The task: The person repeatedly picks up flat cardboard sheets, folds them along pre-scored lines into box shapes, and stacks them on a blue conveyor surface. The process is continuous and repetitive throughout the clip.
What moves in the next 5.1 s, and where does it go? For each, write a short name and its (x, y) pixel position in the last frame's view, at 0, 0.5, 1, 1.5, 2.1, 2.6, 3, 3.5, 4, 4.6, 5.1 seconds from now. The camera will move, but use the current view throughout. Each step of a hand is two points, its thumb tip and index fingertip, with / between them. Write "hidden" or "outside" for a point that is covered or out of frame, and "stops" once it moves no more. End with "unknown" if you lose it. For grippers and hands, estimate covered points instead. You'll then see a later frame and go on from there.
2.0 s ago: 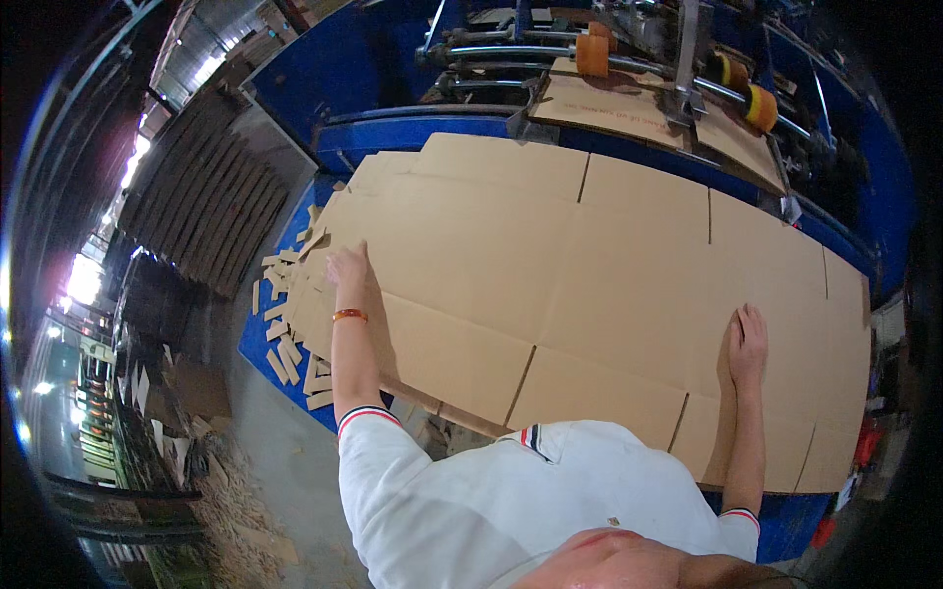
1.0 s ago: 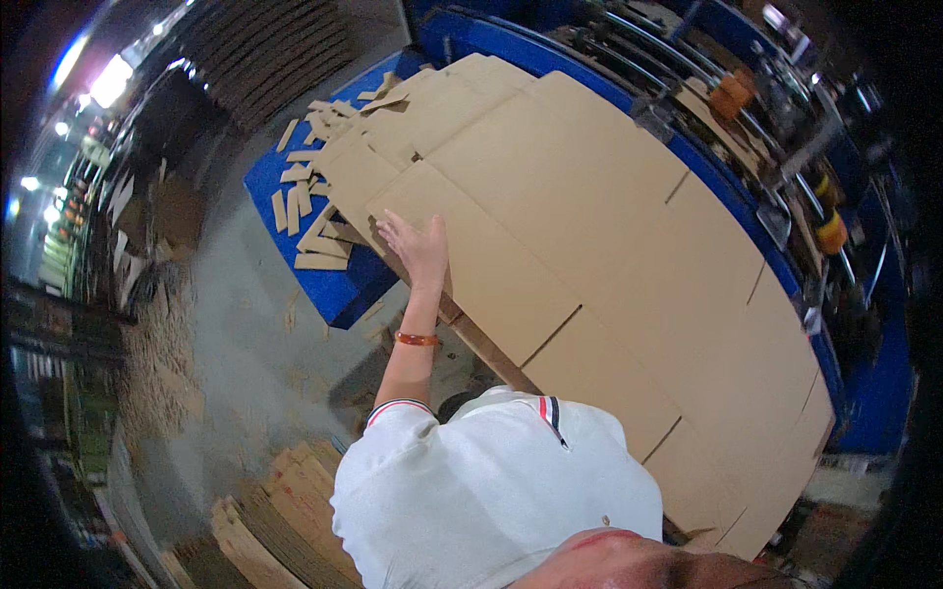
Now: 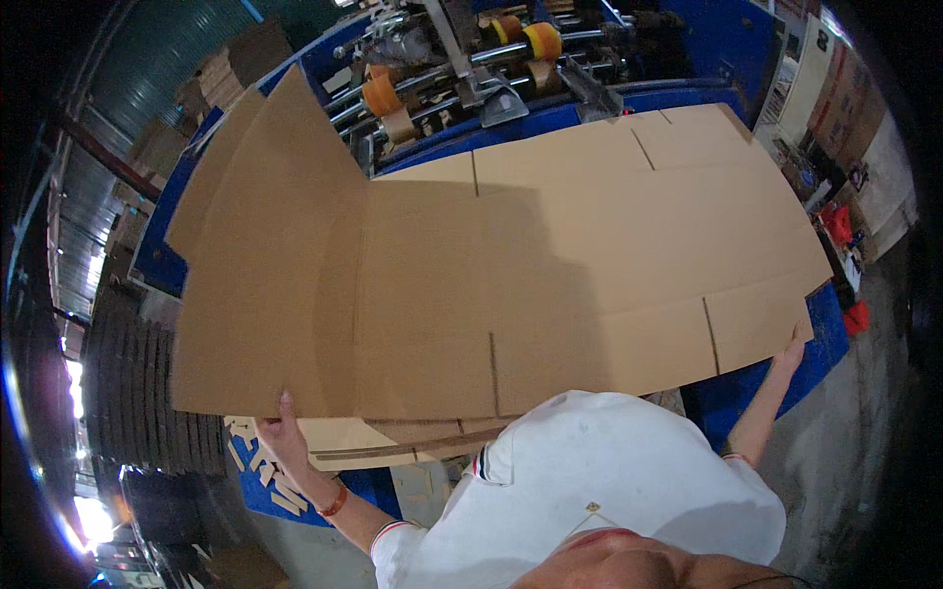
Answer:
printed cardboard box blank: (538, 265) (532, 236) (518, 238) (525, 240) (521, 240) (515, 253) (524, 234) (489, 218) (459, 139) (460, 109) (460, 109)
printed cardboard box blank: hidden (535, 376) (535, 376) (535, 376) (535, 376) (535, 376) (535, 376) (535, 376) (535, 376) (499, 291) (510, 266)
left hand: (284, 396)/(269, 389) (406, 358)/(389, 322) (461, 378)/(488, 336) (355, 241)/(367, 268) (348, 257)/(351, 282) (353, 262)/(354, 278) (491, 365)/(482, 321) (509, 338)/(500, 290) (467, 213)/(434, 186) (345, 417)/(323, 442) (336, 454)/(325, 437)
right hand: (803, 321)/(795, 313) (675, 272)/(676, 244) (605, 352)/(593, 321) (686, 158)/(671, 169) (642, 151)/(651, 169) (609, 165)/(617, 163) (594, 297)/(592, 259) (598, 309)/(587, 262) (561, 168)/(562, 133) (694, 258)/(706, 237) (768, 294)/(789, 301)

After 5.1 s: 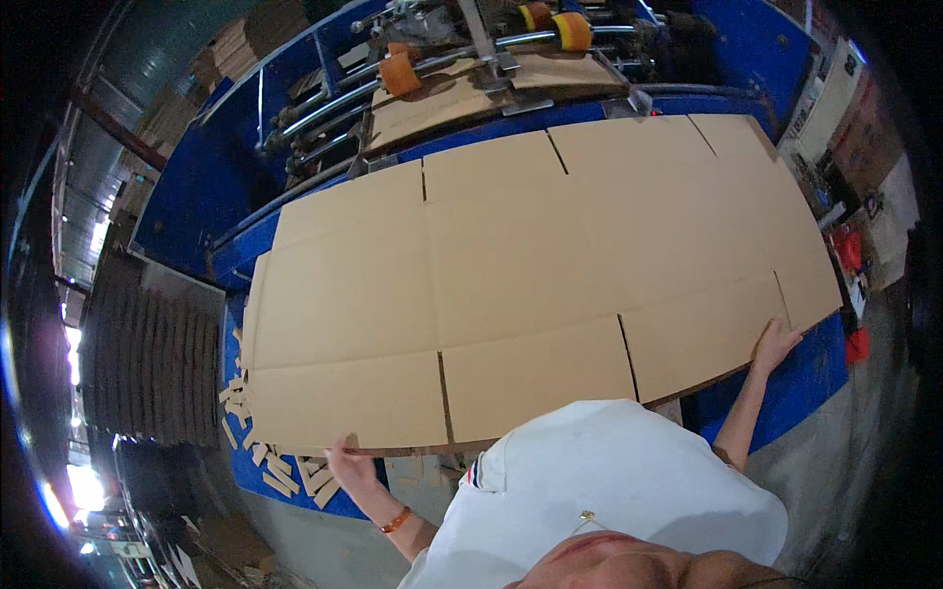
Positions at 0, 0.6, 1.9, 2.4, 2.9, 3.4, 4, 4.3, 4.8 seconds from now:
printed cardboard box blank: (523, 262) (555, 264) (509, 144) (479, 88) (479, 88) (479, 88) (479, 88) hidden hidden
printed cardboard box blank: hidden hidden (538, 293) (517, 272) (512, 270) (532, 269) (541, 252) (539, 240) (545, 234)
left hand: (330, 442)/(319, 422) (304, 373)/(293, 368) (449, 243)/(463, 209) (300, 341)/(289, 352) (261, 316)/(244, 333) (283, 466)/(260, 426) (283, 370)/(270, 361) (341, 361)/(332, 350) (459, 371)/(489, 338)
right hand: (779, 316)/(799, 326) (829, 347)/(833, 331) (581, 200)/(570, 171) (655, 265)/(650, 244) (657, 262)/(653, 242) (742, 324)/(759, 311) (801, 359)/(796, 346) (733, 301)/(742, 272) (630, 329)/(618, 311)

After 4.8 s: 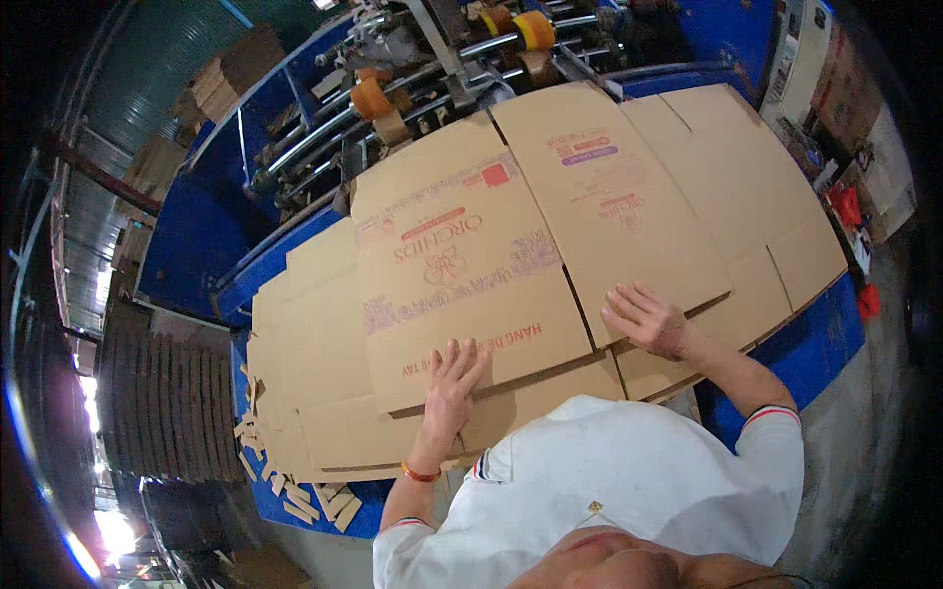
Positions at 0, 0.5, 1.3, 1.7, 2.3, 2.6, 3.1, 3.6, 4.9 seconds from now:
printed cardboard box blank: (530, 243) (515, 230) (524, 236) (523, 242) (518, 229) (493, 212) (476, 171) (447, 109) (447, 109)
printed cardboard box blank: (538, 393) (538, 393) (538, 393) (538, 393) (538, 393) (538, 393) (538, 393) (538, 393) (496, 271)
left hand: (462, 388)/(486, 354) (454, 371)/(458, 336) (347, 257)/(351, 280) (346, 260)/(349, 286) (513, 386)/(499, 346) (505, 344)/(493, 303) (494, 263)/(477, 234) (353, 303)/(335, 293) (356, 479)/(323, 455)
right hand: (626, 327)/(611, 311) (640, 288)/(626, 258) (652, 133)/(655, 147) (647, 137)/(658, 151) (623, 347)/(614, 297) (610, 310)/(595, 254) (579, 214)/(571, 175) (603, 146)/(607, 125) (758, 287)/(778, 284)

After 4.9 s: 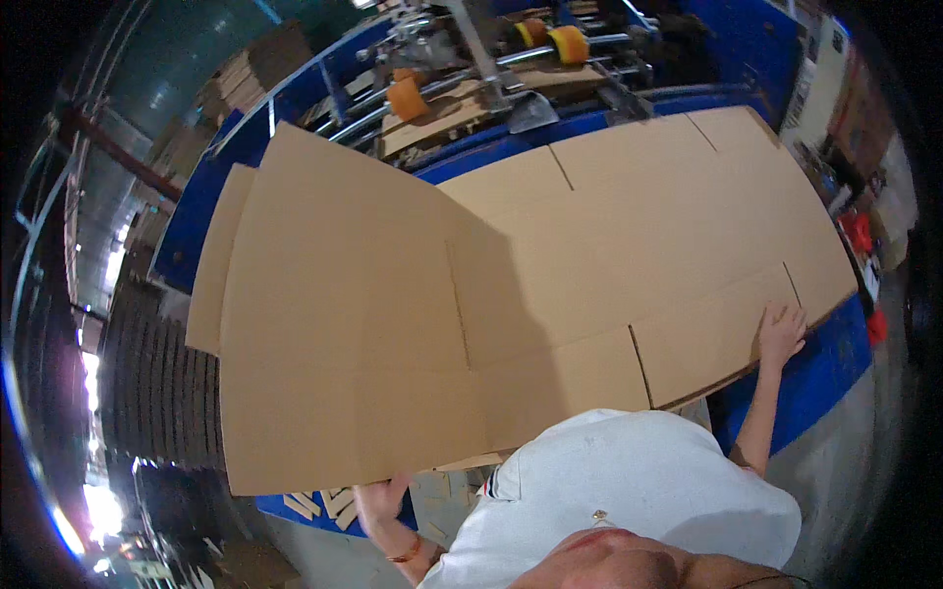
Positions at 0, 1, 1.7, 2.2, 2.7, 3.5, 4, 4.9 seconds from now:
printed cardboard box blank: (530, 272) (567, 251) (545, 244) (550, 262) (554, 252) (555, 248) (527, 196) (479, 105)
printed cardboard box blank: hidden (568, 393) (568, 393) (568, 393) (568, 393) (568, 393) (568, 393) (512, 282)
left hand: (373, 470)/(339, 443) (433, 373)/(429, 345) (421, 303)/(410, 294) (372, 262)/(381, 288) (378, 262)/(378, 287) (433, 306)/(422, 293) (516, 321)/(509, 277) (316, 350)/(311, 367)
right hand: (775, 308)/(795, 306) (711, 295)/(717, 268) (683, 224)/(676, 217) (686, 149)/(679, 165) (680, 163)/(691, 178) (648, 304)/(645, 269) (642, 283)/(631, 236) (635, 167)/(634, 146)

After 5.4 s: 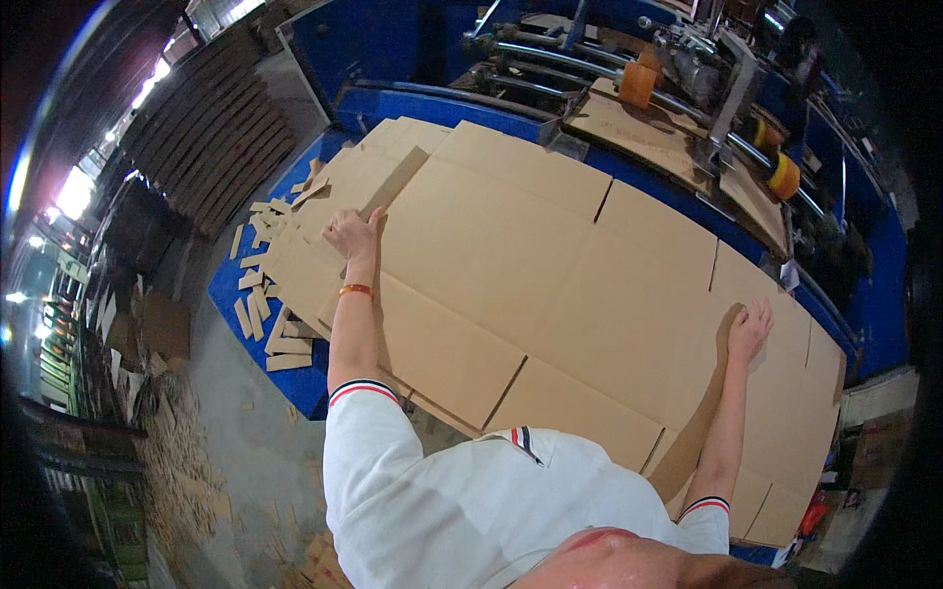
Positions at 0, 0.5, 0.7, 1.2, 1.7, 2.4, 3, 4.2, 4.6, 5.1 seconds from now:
printed cardboard box blank: (604, 302) (621, 323) (636, 320) (659, 340) (666, 325) (655, 314) (634, 305) (650, 308) (648, 273) (673, 179)
left hand: (380, 208)/(358, 214) (287, 197)/(309, 203) (221, 272)/(269, 232) (348, 245)/(338, 221) (446, 298)/(445, 272) (508, 367)/(555, 359) (509, 171)/(489, 196) (536, 352)/(548, 311) (559, 368)/(587, 323) (613, 234)/(610, 190)
right hand: (748, 313)/(758, 301) (726, 387)/(737, 377) (729, 475)/(745, 475) (733, 556)/(735, 546) (745, 462)/(768, 447) (659, 450)/(672, 421) (778, 323)/(758, 325) (650, 438)/(681, 405) (654, 420)/(685, 378) (727, 284)/(754, 267)

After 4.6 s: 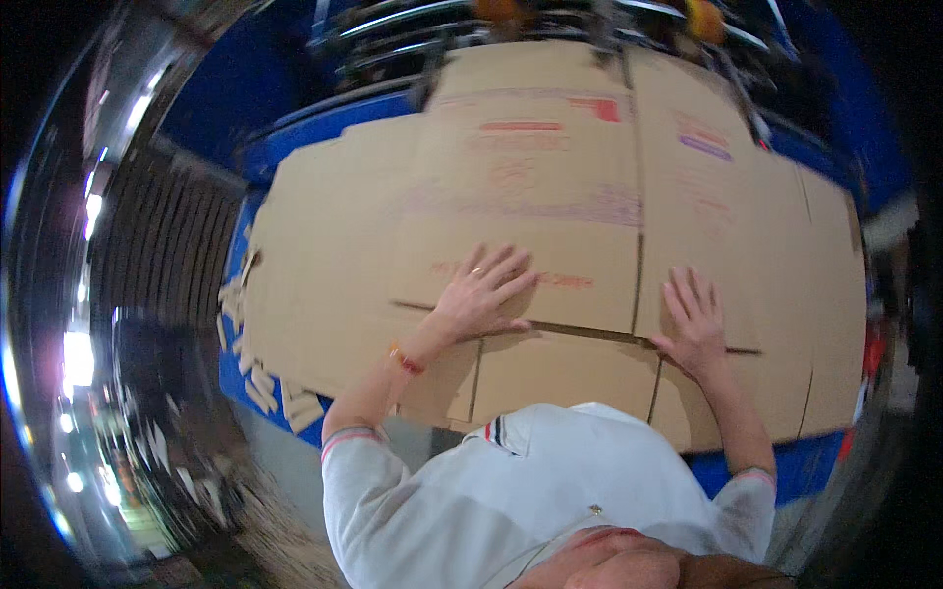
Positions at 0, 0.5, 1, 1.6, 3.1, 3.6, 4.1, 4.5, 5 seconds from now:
printed cardboard box blank: (582, 184) (573, 72) (589, 45) (589, 45) hidden hidden hidden hidden hidden
printed cardboard box blank: (567, 368) (567, 368) (542, 254) (592, 269) (618, 219) (607, 218) (591, 111) (557, 48) (557, 48)
printed cardboard box blank: hidden hidden hidden hidden (593, 387) (593, 387) (593, 387) (593, 387) (430, 256)
left hand: (524, 327)/(532, 270) (521, 164)/(497, 121) (315, 253)/(302, 264) (166, 301)/(197, 264) (481, 343)/(524, 322) (474, 347)/(525, 327) (503, 184)/(527, 156) (339, 213)/(317, 215) (249, 291)/(249, 310)
right hand: (653, 338)/(668, 281) (678, 157)/(700, 126) (695, 227)/(706, 206) (717, 329)/(733, 310) (665, 365)/(672, 335) (652, 380)/(659, 342) (661, 206)/(669, 171) (715, 203)/(720, 189) (770, 300)/(778, 286)

